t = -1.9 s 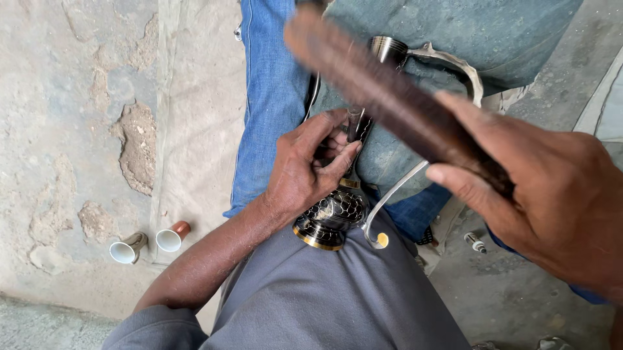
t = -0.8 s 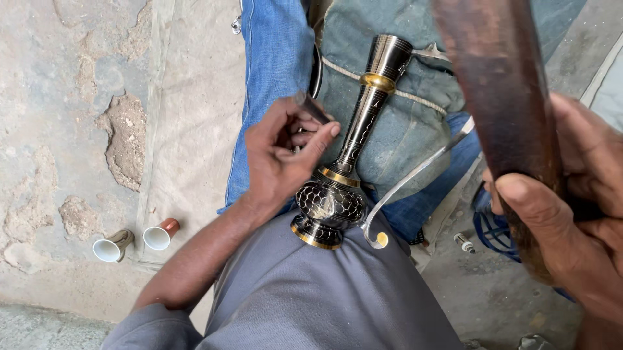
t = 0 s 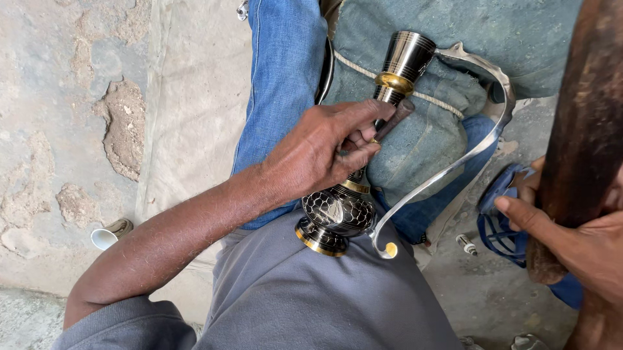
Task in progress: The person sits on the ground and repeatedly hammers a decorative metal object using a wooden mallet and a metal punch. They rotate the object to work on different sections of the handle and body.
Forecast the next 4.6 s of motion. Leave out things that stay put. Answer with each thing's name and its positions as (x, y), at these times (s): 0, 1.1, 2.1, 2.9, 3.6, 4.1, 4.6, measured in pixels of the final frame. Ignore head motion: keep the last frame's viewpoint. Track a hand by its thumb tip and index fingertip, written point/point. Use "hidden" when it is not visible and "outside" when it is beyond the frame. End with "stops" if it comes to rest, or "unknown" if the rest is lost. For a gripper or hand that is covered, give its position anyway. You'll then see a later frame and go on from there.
black and gold engraved metal ewer: (362, 157) (362, 157) (362, 157) (362, 157) (362, 157) (441, 171) (447, 166)
wooden stick mallet: (584, 136) (491, 246) outside (504, 42) outside outside outside
metal punch: (391, 122) (407, 171) (410, 136) (384, 104) (423, 108) (375, 132) (494, 111)
left hand: (375, 149)/(394, 114) (387, 167)/(422, 162) (384, 156)/(422, 118) (391, 137)/(390, 81) (433, 148)/(420, 111) (411, 157)/(387, 134) (501, 153)/(498, 120)
right hand: (504, 200)/(522, 183) (430, 251)/(452, 246) (593, 231)/(598, 224) (531, 59)/(528, 47) outside outside (585, 125)/(614, 82)

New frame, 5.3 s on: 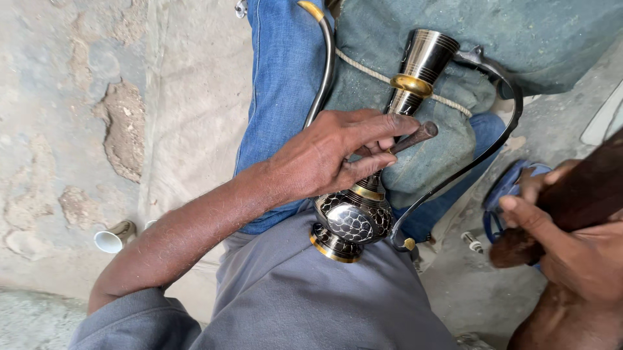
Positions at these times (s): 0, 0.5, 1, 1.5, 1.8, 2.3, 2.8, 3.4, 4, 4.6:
black and gold engraved metal ewer: (376, 165) (376, 165) (376, 165) (376, 165) (376, 165) (376, 165) (376, 165) (376, 165) (376, 165) (393, 168)
wooden stick mallet: (574, 199) (524, 193) (577, 232) (568, 140) (549, 81) outside (518, 210) (467, 215) (495, 247) (431, 234)
metal punch: (411, 140) (430, 155) (409, 127) (397, 132) (387, 116) (359, 100) (454, 170) (458, 182) (455, 199) (400, 160)
left hand: (391, 162)/(415, 123) (403, 170)/(442, 142) (396, 155)/(414, 117) (387, 155)/(401, 117) (385, 144)/(389, 110) (373, 130)/(363, 98) (434, 148)/(464, 154) (448, 160)/(454, 169) (452, 169)/(440, 178) (409, 163)/(386, 140)
right hand: (515, 202)/(544, 182) (515, 222)/(543, 203) (536, 216)/(574, 191) (603, 172)/(614, 159) (594, 117)/(588, 103) (596, 148)/(604, 127) (445, 221)/(464, 215) (437, 224)/(448, 225) (441, 226)/(452, 230) (446, 218)/(458, 207)

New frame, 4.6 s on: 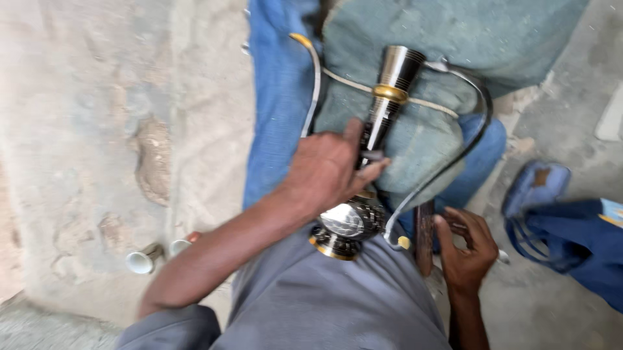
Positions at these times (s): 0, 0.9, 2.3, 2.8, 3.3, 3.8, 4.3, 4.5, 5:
black and gold engraved metal ewer: (366, 165) (373, 161) (419, 104) (398, 144) stops
wooden stick mallet: (424, 236) hidden hidden (571, 249) (553, 154) (570, 186) (522, 184) (565, 184) outside
metal punch: (370, 156) hidden (387, 77) (350, 89) (468, 119) (476, 131) (469, 134) (458, 133) (427, 119)
left hand: (379, 158)/(355, 137) (362, 137)/(412, 151) (399, 102)/(402, 88) (366, 92)/(366, 84) (436, 123)/(475, 106) (448, 118)/(486, 116) (440, 118)/(482, 111) (424, 133)/(472, 117) (406, 133)/(435, 105)
right hand: (438, 218)/(450, 206) (429, 203)/(418, 178) (499, 93)/(506, 87) (570, 239)/(610, 236) (488, 185)/(522, 168) (489, 208)/(512, 202) (471, 223)/(491, 209) (490, 224)/(508, 222) (545, 185)/(576, 181)

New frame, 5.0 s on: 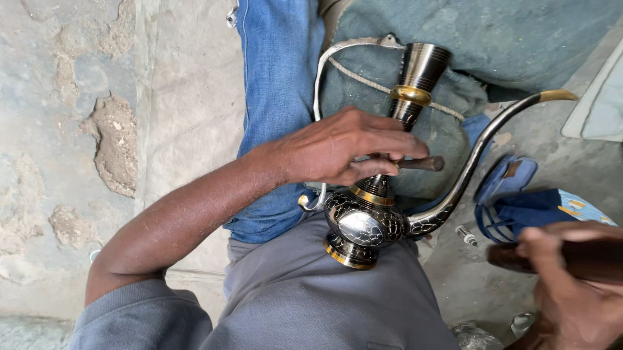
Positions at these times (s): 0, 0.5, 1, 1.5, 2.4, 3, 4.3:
wooden stick mallet: (574, 261) (540, 200) (535, 165) (532, 148) (515, 219) (476, 179) (445, 211)
metal punch: (417, 164) (438, 155) (463, 140) (452, 137) (443, 151) (443, 147) (437, 174)
left hand: (396, 174)/(425, 153) (424, 170)/(447, 150) (443, 159)/(468, 131) (431, 159)/(451, 131) (423, 158)/(443, 144) (413, 152)/(440, 143) (426, 167)/(446, 163)
right hand: (512, 227)/(538, 228) (471, 215)/(485, 211) (485, 216)/(518, 195) (512, 196)/(542, 162) (488, 218)/(504, 207) (458, 224)/(475, 195) (433, 246)/(449, 219)

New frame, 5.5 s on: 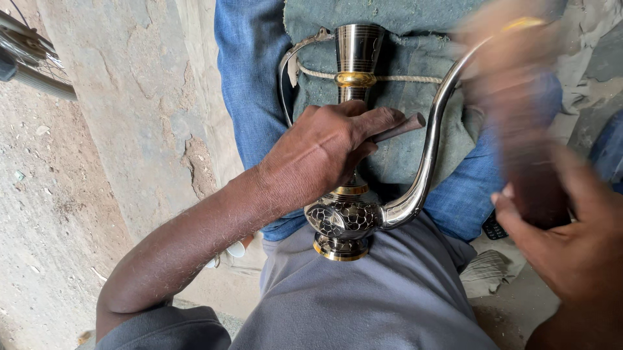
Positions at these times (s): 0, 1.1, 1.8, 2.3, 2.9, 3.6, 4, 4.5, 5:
wooden stick mallet: (521, 126) (410, 104) (398, 156) (400, 180) (563, 162) (602, 142) (601, 141) (517, 202) (535, 174)
metal punch: (397, 130) (332, 134) hidden hidden (335, 148) (351, 124) (382, 137) (388, 170) (335, 123)
left hand: (373, 150)/(401, 113) (344, 157)/(324, 127) (340, 165)/(326, 152) (341, 176)/(331, 164) (336, 166)/(331, 156) (344, 149)/(343, 107) (357, 152)/(380, 125) (362, 150)/(406, 147) (337, 152)/(329, 118)
right hand: (498, 199)/(522, 155) (498, 149)/(475, 79) (504, 197)/(468, 112) (501, 234)/(492, 147) (468, 224)/(497, 193) (525, 163)/(548, 115) (530, 200)/(546, 181) (480, 219)/(496, 207) (458, 208)/(498, 156)

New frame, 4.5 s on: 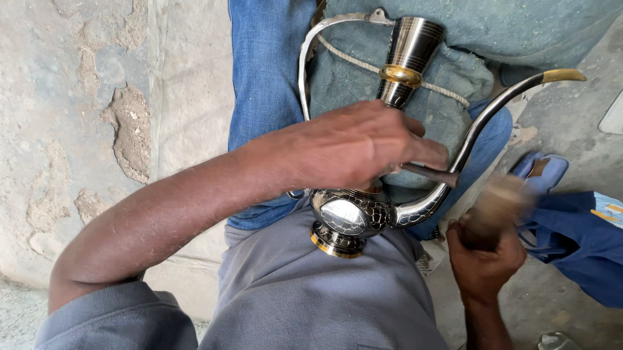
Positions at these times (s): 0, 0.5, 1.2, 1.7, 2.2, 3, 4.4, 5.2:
wooden stick mallet: (492, 214) (560, 197) (573, 121) (516, 83) outside (526, 101) (505, 200) (501, 212)
metal punch: (428, 173) (397, 113) (419, 137) (380, 123) (382, 127) (373, 120) (444, 162) (459, 164)
left hand: (404, 147)/(451, 153) (384, 145)/(395, 107) (393, 157)/(424, 121) (378, 154)/(373, 111) (375, 152)/(382, 110) (373, 151)/(369, 113) (418, 144)/(455, 142) (434, 148)/(439, 147)
right hand: (454, 224)/(475, 217) (476, 217)/(525, 176) (530, 189)/(550, 155) (566, 159)/(573, 137) (622, 160)/outside (605, 147)/(605, 139) (446, 217)/(469, 203) (431, 221)/(444, 218)

